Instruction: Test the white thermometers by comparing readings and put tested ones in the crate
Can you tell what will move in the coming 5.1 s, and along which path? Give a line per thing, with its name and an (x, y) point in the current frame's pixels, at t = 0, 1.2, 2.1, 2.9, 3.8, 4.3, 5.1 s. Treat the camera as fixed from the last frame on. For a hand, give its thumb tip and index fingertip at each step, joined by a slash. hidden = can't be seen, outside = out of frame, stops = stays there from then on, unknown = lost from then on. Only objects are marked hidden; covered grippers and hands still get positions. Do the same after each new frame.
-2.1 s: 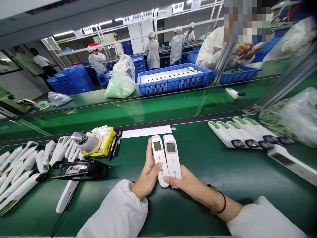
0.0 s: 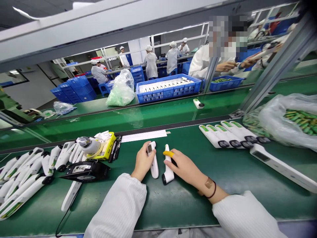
white thermometer: (153, 159) (165, 108) (155, 109) stops
white thermometer: (168, 165) (168, 107) (158, 109) stops
white thermometer: (198, 103) (198, 103) (181, 159) (148, 153) (152, 155) stops
white thermometer: (212, 136) (212, 136) (212, 136) (201, 143) (176, 156) (172, 154) (167, 157)
left hand: (154, 150)/(152, 142) (155, 141)/(155, 140) (175, 165)/(178, 156) (150, 151)/(151, 148) (154, 152)/(148, 141) (158, 156)/(146, 140) (158, 160)/(147, 141)
right hand: (166, 159)/(166, 157) (167, 108)/(170, 108) (187, 148)/(182, 147) (198, 126)/(194, 130) (173, 146)/(170, 150) (166, 155)/(167, 153) (166, 158)/(166, 163)

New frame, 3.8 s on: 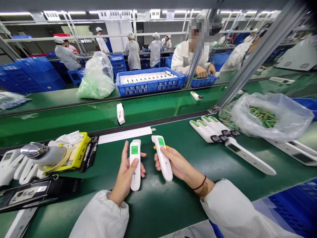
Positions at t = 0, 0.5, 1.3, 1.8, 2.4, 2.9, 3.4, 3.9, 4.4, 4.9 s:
white thermometer: (135, 164) (137, 163) (137, 164) (140, 165) (128, 165) (128, 164) (132, 165) (132, 165) (136, 164) (135, 163)
white thermometer: (162, 157) (157, 156) (152, 160) (154, 159) (142, 161) (140, 161) (146, 162) (146, 162) (150, 161) (147, 161)
left hand: (138, 156)/(130, 142) (142, 161)/(128, 141) (143, 166)/(129, 143) (142, 166)/(130, 143) (143, 165)/(119, 143) (142, 164)/(120, 144) (146, 166)/(124, 144) (146, 166)/(125, 144) (140, 163)/(126, 143) (139, 163)/(125, 143)
right hand: (159, 147)/(155, 151) (152, 158)/(153, 155) (152, 162)/(152, 167) (151, 161)/(150, 156) (141, 175)/(145, 179) (139, 176)/(141, 179) (136, 185)/(138, 184) (135, 187)/(139, 185) (140, 183)/(140, 178) (140, 179)/(146, 185)

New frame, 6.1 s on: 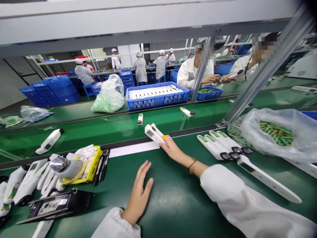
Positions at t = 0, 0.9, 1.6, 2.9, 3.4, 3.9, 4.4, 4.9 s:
white thermometer: (154, 136) (155, 123) stops
white thermometer: (159, 134) (160, 120) stops
white thermometer: (140, 119) (133, 115) (137, 153) (147, 190) (147, 191) (149, 192) stops
white thermometer: (187, 112) (177, 111) (178, 136) (162, 178) (162, 180) stops
left hand: (151, 178)/(150, 163) (132, 122)/(129, 123) (131, 146)/(131, 143) (153, 181)/(138, 158) (153, 185)/(139, 159) stops
right hand: (160, 143)/(159, 140) (179, 116)/(182, 116) (173, 130)/(173, 131) (159, 181)/(157, 173) (163, 180)/(159, 178) (162, 181)/(161, 182) (161, 180)/(158, 176) (161, 179)/(157, 175)

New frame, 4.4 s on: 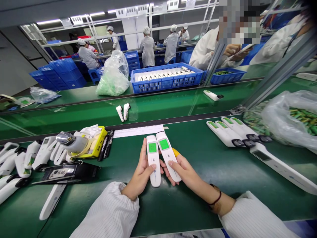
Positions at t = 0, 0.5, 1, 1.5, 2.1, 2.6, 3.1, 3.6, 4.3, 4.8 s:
white thermometer: (154, 161) (154, 161) (151, 160) (148, 158) (146, 159) (148, 161) (148, 161) (153, 160) stops
white thermometer: (168, 157) (169, 157) (170, 156) (163, 156) (158, 159) (160, 159) (161, 159) (166, 158) stops
left hand: (157, 162)/(143, 140) (157, 162)/(144, 140) (153, 156)/(144, 139) (155, 158)/(138, 140) (157, 162)/(137, 140) (160, 163)/(138, 141) (161, 162)/(139, 142) (155, 161)/(143, 139) stops
right hand: (166, 159)/(162, 156) (166, 158)/(161, 155) (168, 151)/(165, 157) (161, 162)/(160, 166) (157, 173)/(160, 177) (152, 180)/(160, 185) (151, 183)/(158, 185) (153, 179)/(154, 177) stops

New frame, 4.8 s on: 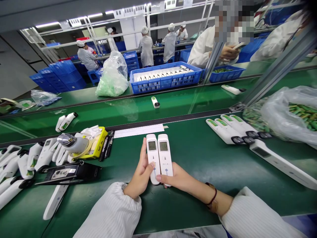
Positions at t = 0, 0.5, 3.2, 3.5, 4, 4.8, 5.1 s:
white thermometer: (153, 158) (134, 154) hidden hidden hidden hidden hidden
white thermometer: (165, 158) (157, 161) hidden (262, 216) hidden hidden hidden
white thermometer: (155, 102) (155, 102) hidden hidden hidden (133, 123) (134, 140)
white thermometer: (232, 89) (232, 89) (232, 89) (232, 89) (232, 89) (176, 97) (186, 112)
left hand: (155, 158)/(144, 139) (143, 149)/(131, 136) unknown
right hand: (154, 177)/(155, 176) (168, 163)/(168, 163) unknown

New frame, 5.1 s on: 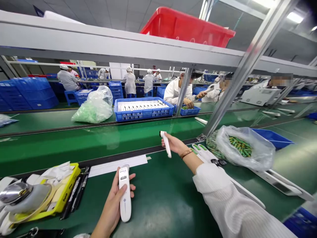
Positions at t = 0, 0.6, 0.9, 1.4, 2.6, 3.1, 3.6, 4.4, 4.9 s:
white thermometer: (124, 193) (134, 203) (133, 206) (138, 201) (141, 204) (132, 204) (131, 206) (135, 207) (139, 203)
white thermometer: (166, 143) (157, 183) (160, 186) (156, 190) (155, 191) (144, 193) (144, 196) (147, 197) (151, 193)
left hand: (128, 180)/(119, 168) (139, 195)/(127, 171) (138, 193)/(130, 174) (144, 203)/(129, 174) (145, 207)/(130, 178) (146, 208)/(119, 179) (144, 207)/(121, 179) (148, 210)/(125, 180) (144, 205)/(127, 176)
right hand: (163, 132)/(163, 135) (157, 187)/(155, 186) (158, 180)/(154, 184) (152, 199)/(150, 193) (153, 201)/(151, 194) (145, 214)/(141, 214) (142, 222)/(139, 224) outside/(140, 237) (140, 228)/(141, 226)

